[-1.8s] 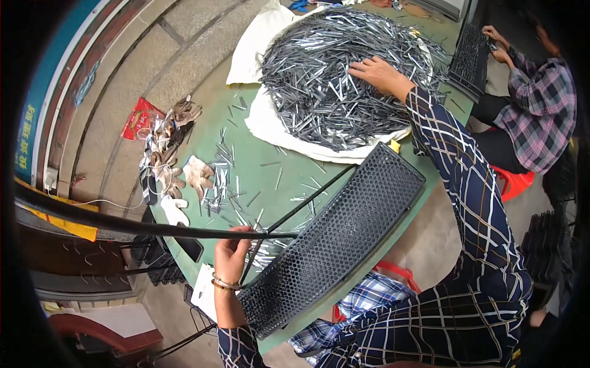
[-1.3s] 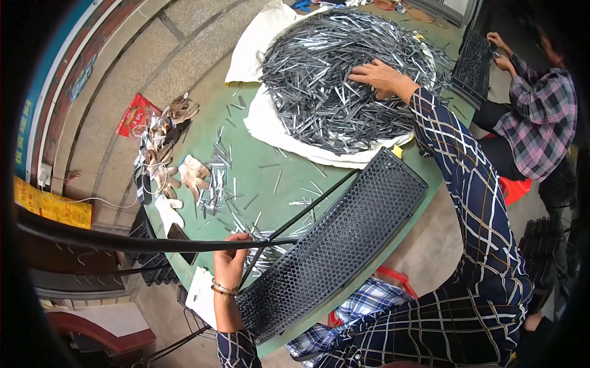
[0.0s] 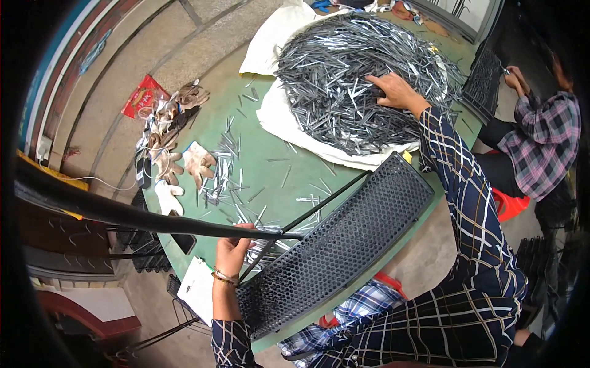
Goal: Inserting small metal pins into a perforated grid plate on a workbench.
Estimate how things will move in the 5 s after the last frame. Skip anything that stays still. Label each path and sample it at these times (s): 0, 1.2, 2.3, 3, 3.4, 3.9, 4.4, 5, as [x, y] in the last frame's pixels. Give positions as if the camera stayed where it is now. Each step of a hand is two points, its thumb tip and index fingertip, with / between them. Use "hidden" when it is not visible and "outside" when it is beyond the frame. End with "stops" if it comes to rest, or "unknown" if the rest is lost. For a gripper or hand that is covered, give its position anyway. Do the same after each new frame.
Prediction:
bundle of metal pins: hidden [369, 85] [255, 206] [229, 222] [212, 234] [225, 240] [236, 222] [238, 230]
left hand: [250, 234]/[252, 226] [250, 223]/[253, 217] [238, 178]/[256, 180] [228, 207]/[232, 212] [217, 228]/[219, 230] [232, 244]/[233, 247] [244, 225]/[245, 231] [234, 214]/[245, 219]
right hand: [381, 99]/[367, 76] [367, 92]/[367, 80] [243, 194]/[249, 196] [264, 236]/[260, 238] [275, 265]/[265, 267] [281, 207]/[290, 195] [255, 229]/[259, 226] [238, 232]/[241, 226]

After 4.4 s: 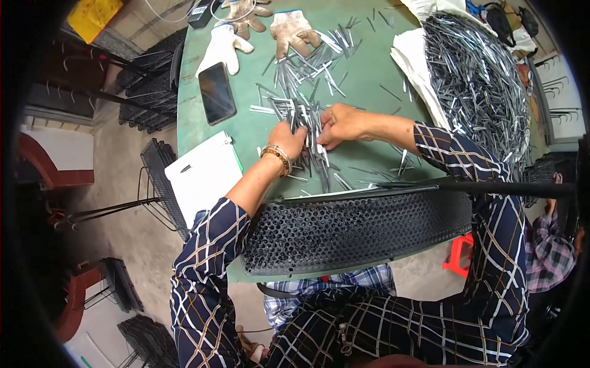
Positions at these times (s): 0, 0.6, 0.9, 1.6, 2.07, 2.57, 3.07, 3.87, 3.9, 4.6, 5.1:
bundle of metal pins: [295, 120] [304, 131] [303, 132] [294, 113] [278, 89] [311, 213] [339, 299] [324, 288] [325, 286] [328, 284] [330, 279]
left hand: [305, 129]/[297, 135] [313, 110]/[316, 124] [317, 119]/[317, 121] [312, 112]/[306, 109] [293, 78]/[291, 75] [356, 227]/[350, 200] [356, 307]/[359, 293] [337, 295]/[342, 277] [337, 292]/[341, 276] [341, 281]/[344, 275] [344, 280]/[346, 272]
right hand: [319, 141]/[325, 140] [308, 134]/[311, 128] [313, 118]/[315, 123] [342, 66]/[340, 71] [400, 45]/[393, 48] [458, 233]/[438, 203] [351, 275]/[335, 267] [349, 262]/[344, 251] [351, 259]/[346, 248] [344, 270]/[341, 255] [353, 268]/[350, 251]

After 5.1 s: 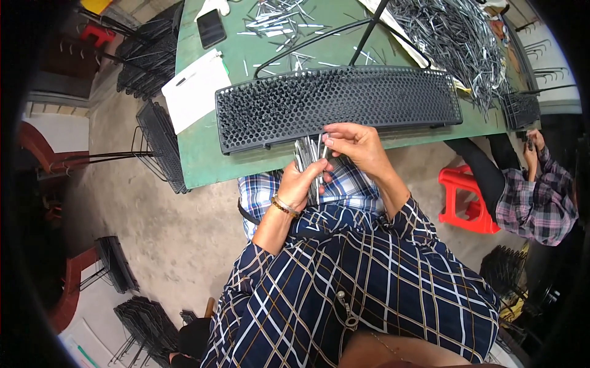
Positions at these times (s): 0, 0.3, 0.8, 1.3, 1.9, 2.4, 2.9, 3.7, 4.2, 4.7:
bundle of metal pins: [310, 164] [310, 163] [311, 159] [316, 158] [315, 156] [316, 157] [320, 152] stops
left hand: [324, 161]/[326, 158] [324, 158]/[327, 156] [321, 151]/[325, 150] [330, 155]/[332, 149] [329, 155]/[331, 145] [330, 153]/[334, 146] [333, 152]/[340, 154] [332, 150]/[334, 151] [331, 145]/[333, 146] [333, 151]/[334, 148]
right hand: [330, 140]/[326, 128] [332, 142]/[328, 129] [355, 83]/[352, 73] [344, 74]/[340, 68] [350, 81]/[348, 73] [334, 126]/[330, 130] [355, 59]/[353, 55] [347, 78]/[349, 72] [362, 80]/[358, 79] [347, 78]/[347, 71]

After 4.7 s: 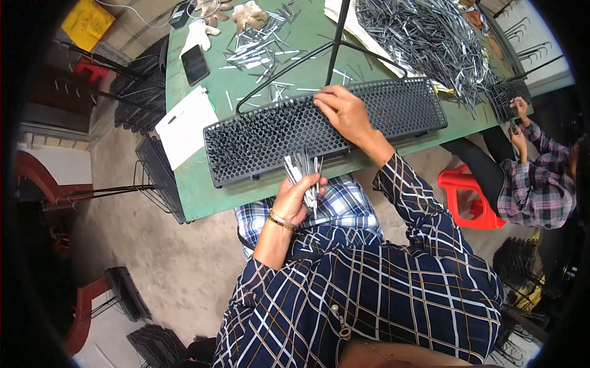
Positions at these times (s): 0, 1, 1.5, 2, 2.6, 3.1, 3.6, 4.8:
right hand: [321, 103]/[320, 96] [325, 108]/[322, 101] [314, 105]/[310, 98] [310, 112]/[307, 102] [317, 112]/[314, 103] [315, 107]/[315, 102] [311, 107]/[311, 103] [314, 147]/[316, 140]

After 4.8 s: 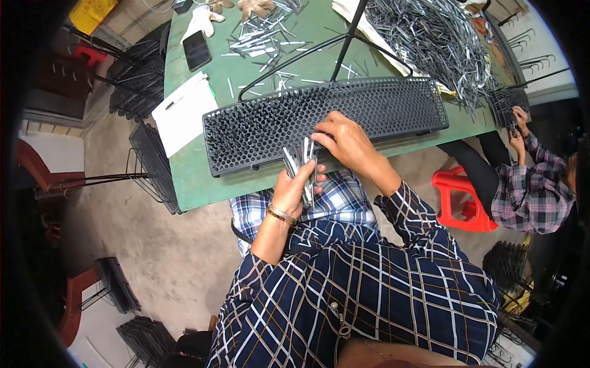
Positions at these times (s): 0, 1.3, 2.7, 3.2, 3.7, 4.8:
right hand: [319, 138]/[321, 131] [326, 97]/[322, 87] [327, 97]/[324, 87] [328, 98]/[326, 89] [326, 106]/[320, 96] [546, 220]/[567, 201]

